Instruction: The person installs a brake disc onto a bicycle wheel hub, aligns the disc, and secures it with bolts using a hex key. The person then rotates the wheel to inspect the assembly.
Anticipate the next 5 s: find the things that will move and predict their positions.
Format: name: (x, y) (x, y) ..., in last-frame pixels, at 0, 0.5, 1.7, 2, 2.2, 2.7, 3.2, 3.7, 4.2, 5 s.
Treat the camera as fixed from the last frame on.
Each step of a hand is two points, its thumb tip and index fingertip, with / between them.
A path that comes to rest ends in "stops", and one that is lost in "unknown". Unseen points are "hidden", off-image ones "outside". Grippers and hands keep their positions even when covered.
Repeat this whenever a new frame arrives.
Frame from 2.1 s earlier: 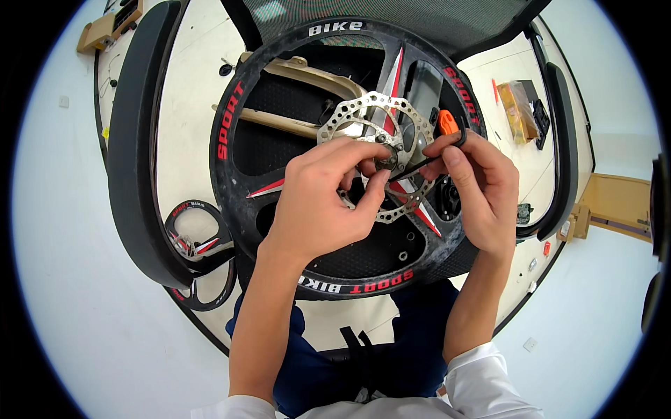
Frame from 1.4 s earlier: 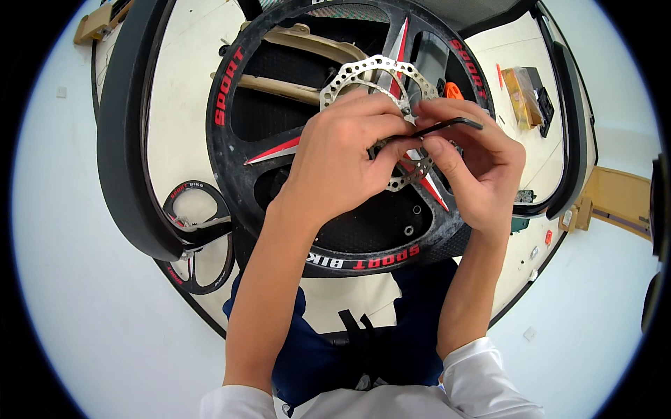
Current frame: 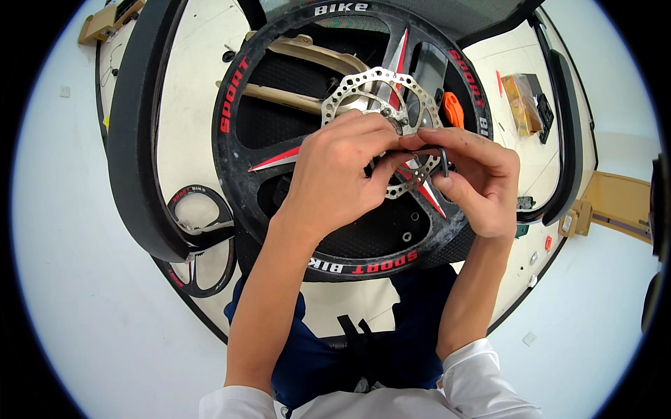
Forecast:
black L-shaped hex key: (421, 152) (420, 155) (397, 130) (397, 130) (396, 134) (407, 140) (406, 136) (405, 130) (411, 138) (407, 136)
left hand: (392, 158)/(397, 146) (396, 159)/(397, 150) (378, 149)/(385, 131) (375, 147)/(384, 128) (375, 150)/(381, 132) (378, 148)/(390, 132) (376, 150)/(393, 133) (381, 145)/(388, 131) (381, 150)/(388, 139) (382, 146)/(391, 130)
right hand: (430, 181)/(423, 131) (413, 179)/(419, 148) (411, 119)/(410, 100) (412, 119)/(413, 98) (409, 128)/(415, 104) (401, 142)/(432, 121) (412, 132)/(419, 97) (432, 124)/(415, 97) (415, 139)/(415, 112) (413, 132)/(421, 114)

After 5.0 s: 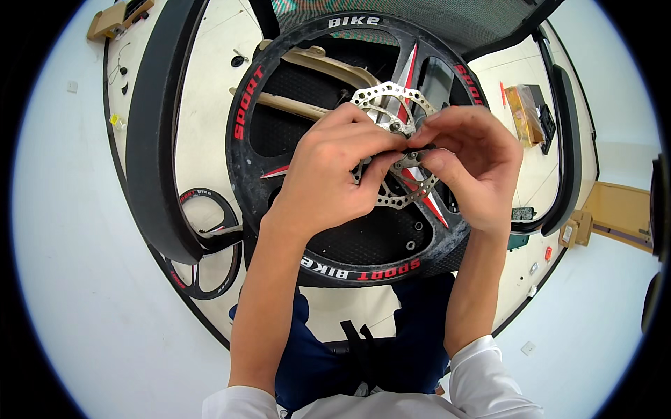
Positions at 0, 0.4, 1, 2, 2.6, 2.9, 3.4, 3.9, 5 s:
black L-shaped hex key: (415, 150) (410, 154) (416, 152) (415, 153) (408, 144) (416, 144) (408, 123) (411, 123) (413, 127)
left hand: (390, 159)/(400, 143) (390, 162)/(402, 145) (386, 161)/(400, 147) (386, 159)/(397, 145) (381, 155)/(393, 137) (388, 154)/(403, 139) (382, 133)/(398, 115) (386, 134)/(399, 116) (389, 139)/(398, 123)
right hand: (421, 147)/(429, 130) (422, 136)/(432, 119) (426, 146)/(435, 117) (433, 159)/(437, 150) (417, 140)/(434, 140) (431, 139)/(441, 152) (442, 116)/(430, 104) (439, 120)/(431, 104) (429, 128)/(428, 101)

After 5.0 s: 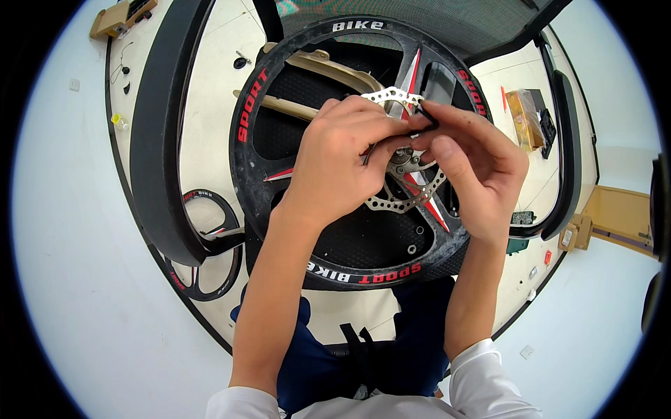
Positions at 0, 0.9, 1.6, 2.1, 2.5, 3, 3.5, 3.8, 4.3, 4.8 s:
black L-shaped hex key: (417, 132) (420, 141) (422, 139) (417, 130) (411, 133) (421, 126) (422, 134) (422, 130) (434, 118) (432, 119)
left hand: (393, 143)/(403, 128) (394, 144)/(411, 131) (399, 146)/(413, 131) (390, 140)/(404, 123) (396, 139)/(407, 123) (403, 137)/(410, 126) (404, 141)/(407, 127) (404, 139)/(409, 125) (388, 122)/(403, 95) (395, 133)/(403, 117)
right hand: (434, 134)/(433, 107) (430, 127)/(436, 101) (434, 125)/(436, 112) (436, 126)/(433, 115) (428, 126)/(440, 102) (427, 126)/(448, 97) (449, 139)/(455, 119) (448, 138)/(455, 131) (471, 116)/(474, 110) (475, 119)/(477, 114)

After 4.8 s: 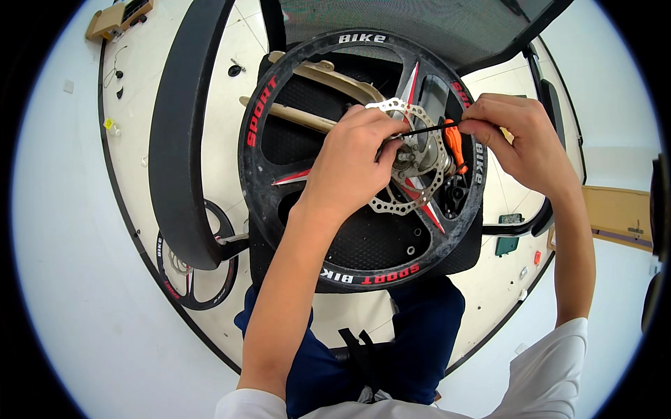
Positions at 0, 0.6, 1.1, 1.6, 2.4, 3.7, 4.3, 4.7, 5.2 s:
left hand: (395, 142)/(402, 127) (410, 145)/(413, 128) (407, 140)/(416, 128) (404, 141)/(412, 123) (411, 140)/(419, 121) (409, 144)/(422, 124) (407, 144)/(420, 130) (404, 146)/(422, 130) (408, 143)/(417, 121)
right hand: (469, 129)/(471, 124) (456, 124)/(449, 113) (431, 128)/(431, 105) (433, 128)/(441, 116) (448, 126)/(450, 108) (440, 126)/(447, 122) (434, 123)/(444, 117) (434, 130)/(442, 111) (444, 123)/(456, 137)

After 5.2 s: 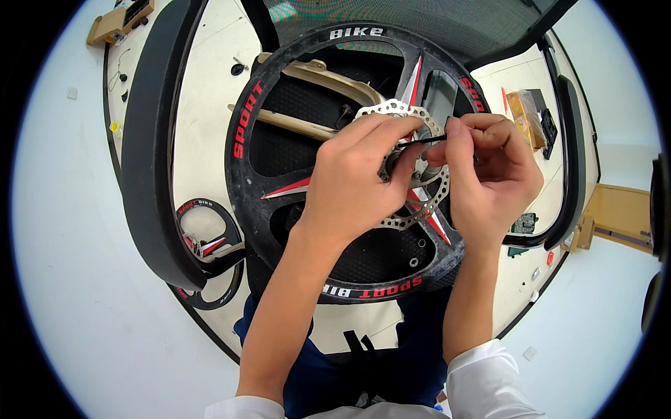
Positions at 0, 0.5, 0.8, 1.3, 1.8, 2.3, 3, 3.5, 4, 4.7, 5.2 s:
black L-shaped hex key: (429, 139) (434, 144) (435, 146) (441, 139) (446, 143) (451, 150) (453, 152) (450, 154) (456, 151) (444, 151) (450, 154)
left hand: (408, 150)/(418, 126) (401, 150)/(413, 137) (409, 153)/(414, 143) (412, 150)/(420, 134) (401, 140)/(422, 113) (427, 161)/(433, 139) (419, 163)/(439, 147) (422, 166)/(438, 152) (423, 161)/(441, 141) (427, 164)/(439, 146) (422, 167)/(443, 150)
right hand: (449, 129)/(462, 146) (457, 153)/(430, 127) (473, 173)/(438, 145) (445, 170)/(439, 123) (492, 114)/(466, 113) (472, 141)/(458, 133) (463, 170)/(460, 138) (457, 145)/(455, 126) (467, 144)/(464, 131) (455, 140)/(463, 125) (456, 141)/(461, 114)

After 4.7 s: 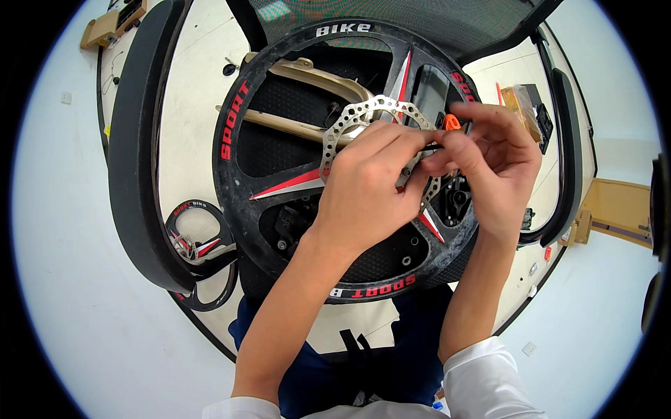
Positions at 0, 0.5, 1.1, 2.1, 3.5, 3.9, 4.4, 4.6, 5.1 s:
black L-shaped hex key: (434, 147) (441, 149) (446, 138) (442, 143) (455, 159) (446, 166) (446, 162) (442, 164) (446, 174)
left hand: (417, 160)/(429, 141) (412, 163)/(433, 146) (413, 157)/(426, 145) (415, 160)/(433, 136) (427, 170)/(438, 152) (406, 172)/(423, 159) (409, 171)/(419, 159) (411, 173)/(422, 157) (417, 180)/(432, 167)
right hand: (444, 134)/(453, 119) (445, 135)/(450, 107) (451, 139)/(445, 120) (438, 143)/(448, 106) (476, 152)/(488, 136) (472, 159)/(481, 149) (466, 158)/(476, 142) (467, 163)/(479, 150) (456, 169)/(460, 147)

